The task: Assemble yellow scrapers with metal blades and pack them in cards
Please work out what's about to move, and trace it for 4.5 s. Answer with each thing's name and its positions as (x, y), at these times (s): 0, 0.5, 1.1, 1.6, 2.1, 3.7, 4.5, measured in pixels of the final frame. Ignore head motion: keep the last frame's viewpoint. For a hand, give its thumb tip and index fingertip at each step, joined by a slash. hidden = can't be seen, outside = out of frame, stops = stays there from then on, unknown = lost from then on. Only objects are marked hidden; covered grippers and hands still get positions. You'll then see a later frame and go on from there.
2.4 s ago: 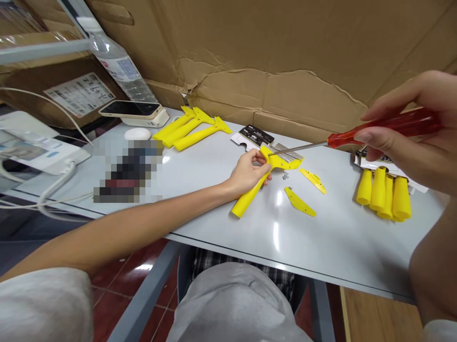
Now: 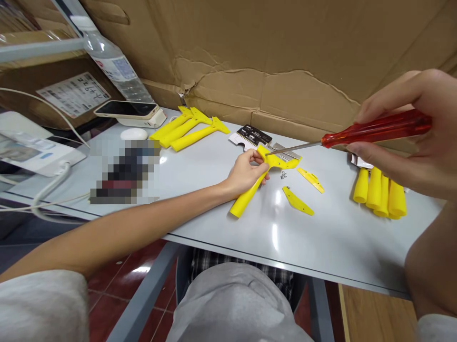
yellow scraper: (255, 186) (255, 187) (255, 187) (254, 187) (254, 186) (255, 186) (252, 174)
red-handled screwdriver: (343, 137) (341, 141) (343, 137) (341, 137) (341, 138) (361, 117) (316, 168)
left hand: (268, 165)/(262, 160) (270, 167)/(263, 161) (269, 167)/(262, 160) (269, 167)/(262, 161) (268, 166)/(262, 161) (270, 165)/(267, 160) (261, 132)/(264, 148)
right hand: (350, 149)/(361, 123) (346, 147)/(362, 117) (343, 143)/(365, 115) (342, 142)/(359, 120) (346, 154)/(358, 120) (378, 106)/(393, 107) (321, 174)/(323, 172)

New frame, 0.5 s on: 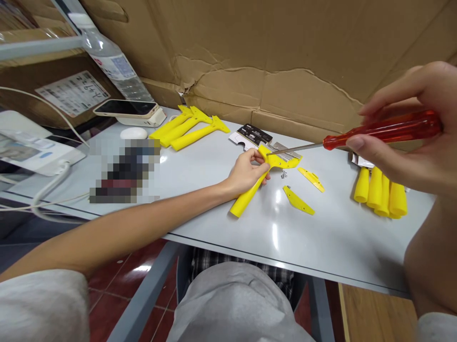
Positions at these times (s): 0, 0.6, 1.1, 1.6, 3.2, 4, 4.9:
yellow scraper: (255, 186) (255, 187) (254, 187) (254, 186) (256, 185) (252, 173) (247, 182)
red-handled screwdriver: (343, 140) (346, 136) (344, 136) (343, 136) (363, 116) (317, 168) (319, 170)
left hand: (270, 166)/(263, 160) (269, 166)/(263, 160) (270, 166)/(262, 160) (269, 166)/(263, 160) (270, 164)/(267, 159) (261, 131)/(264, 147) (264, 135)/(274, 145)
right hand: (348, 146)/(364, 115) (345, 142)/(368, 113) (343, 141)/(361, 119) (348, 153)/(360, 118) (380, 105)/(396, 105) (321, 173)/(324, 172) (324, 175)/(322, 173)

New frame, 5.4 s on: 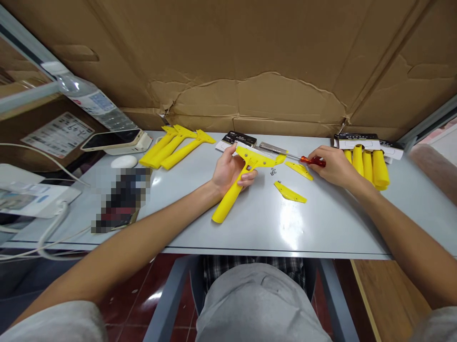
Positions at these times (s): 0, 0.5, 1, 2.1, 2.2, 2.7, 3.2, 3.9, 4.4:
yellow scraper: (237, 186) (237, 191) (237, 187) (241, 184) (245, 184) (273, 189) (283, 175) (283, 172) (301, 154)
black and white packaging card: (236, 141) (236, 141) (236, 141) (236, 141) (236, 141) (236, 141) (242, 144) (234, 142) (264, 148)
left hand: (241, 138)/(253, 152) (246, 139)/(253, 160) (241, 136)/(250, 156) (257, 159)/(254, 155) (263, 165)/(252, 160) (275, 183)/(263, 177) (239, 146)/(236, 146) (223, 143)/(217, 136) (257, 152)/(259, 157)
right hand: (312, 164)/(308, 163) (311, 165)/(308, 163) (311, 165)/(308, 163) (309, 160)/(308, 161) (308, 159)/(308, 161) (266, 198)/(269, 194) (273, 186)/(279, 184) (275, 188)/(280, 183) (294, 163)/(294, 164)

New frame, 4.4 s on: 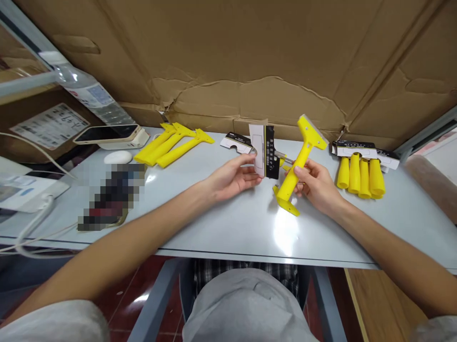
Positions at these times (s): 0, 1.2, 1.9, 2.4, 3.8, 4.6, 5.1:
yellow scraper: (301, 160) (309, 159) (312, 163) (311, 171) (307, 163) (289, 174) (266, 205)
black and white packaging card: (264, 151) (286, 190) (286, 186) (272, 191) (280, 186) (281, 186) (279, 180)
left hand: (257, 155)/(258, 160) (277, 189)/(279, 187) (277, 193)/(275, 189) (275, 197)/(273, 164) (284, 190)/(274, 174) (281, 193)/(280, 184) (279, 187)/(274, 178)
right hand: (293, 168)/(293, 169) (293, 168)/(294, 169) (290, 168)/(295, 173) (284, 180)/(290, 177) (308, 156)/(302, 160) (291, 170)/(288, 174) (292, 172)/(296, 163)

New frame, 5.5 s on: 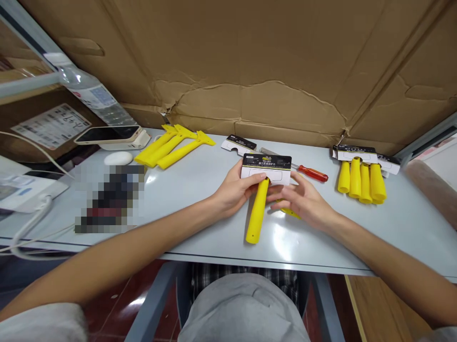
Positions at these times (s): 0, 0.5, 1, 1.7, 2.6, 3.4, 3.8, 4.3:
yellow scraper: (261, 198) (268, 195) (272, 191) (263, 196) (257, 196) (257, 196) (257, 196) (262, 208)
black and white packaging card: (266, 168) (263, 163) (259, 158) (255, 171) (256, 171) (256, 171) (256, 171) (251, 175)
left hand: (269, 174)/(262, 162) (270, 171)/(265, 161) (259, 163)/(256, 150) (248, 165)/(251, 166) (244, 207)/(239, 189) (245, 206)/(239, 183) (240, 207)/(241, 192) (237, 206)/(242, 196)
right hand: (281, 188)/(276, 174) (264, 215)/(266, 187) (274, 205)/(266, 188) (264, 207)/(256, 200) (275, 209)/(277, 190) (271, 209)/(280, 185) (269, 186)/(275, 179) (255, 186)/(257, 179)

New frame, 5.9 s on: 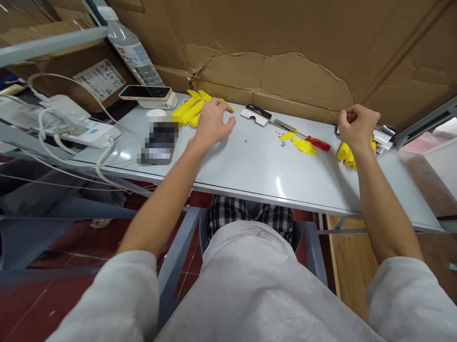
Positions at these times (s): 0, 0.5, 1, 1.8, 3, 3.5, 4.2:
black and white packaging card: (380, 135) (370, 127) stops
yellow scraper: (197, 119) (215, 107) (229, 110) (252, 157) (268, 163) stops
left hand: (235, 118)/(232, 113) (220, 117)/(224, 104) (242, 116)/(224, 74) (270, 148)/(259, 137) (263, 142)/(265, 128) (257, 134)/(258, 133) (250, 131)/(251, 134)
right hand: (343, 114)/(342, 115) (306, 131)/(306, 125) (303, 136)/(305, 136) (303, 136)/(304, 138) (293, 142)/(289, 144) (298, 138)/(295, 141) (303, 144)/(299, 146)

